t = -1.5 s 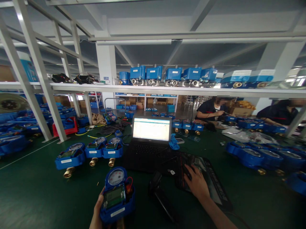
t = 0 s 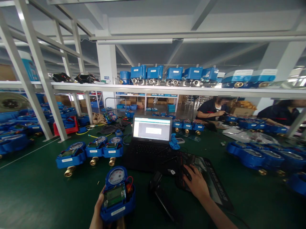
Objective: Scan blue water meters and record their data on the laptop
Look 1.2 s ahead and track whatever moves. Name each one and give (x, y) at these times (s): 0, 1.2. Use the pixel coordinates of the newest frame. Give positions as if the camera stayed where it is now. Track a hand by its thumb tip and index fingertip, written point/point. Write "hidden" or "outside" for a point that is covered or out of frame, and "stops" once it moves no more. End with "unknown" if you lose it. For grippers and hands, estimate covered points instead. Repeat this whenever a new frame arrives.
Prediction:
left hand: (104, 194)/(110, 196) (106, 190)/(108, 185)

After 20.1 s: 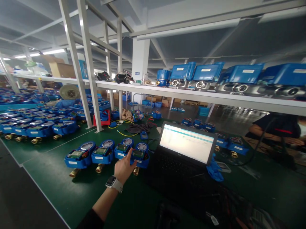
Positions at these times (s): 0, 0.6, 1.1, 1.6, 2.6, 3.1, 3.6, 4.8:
black handheld barcode scanner: (169, 216) (169, 216) (169, 216) (169, 216) (169, 216) (169, 216) (169, 216) (148, 208)
left hand: (134, 160)/(131, 148) (134, 159)/(133, 152) (133, 159)/(132, 152) (132, 159)/(132, 151) (132, 159)/(131, 151) (132, 160)/(132, 151) (132, 160)/(132, 151) (147, 225)/(141, 206)

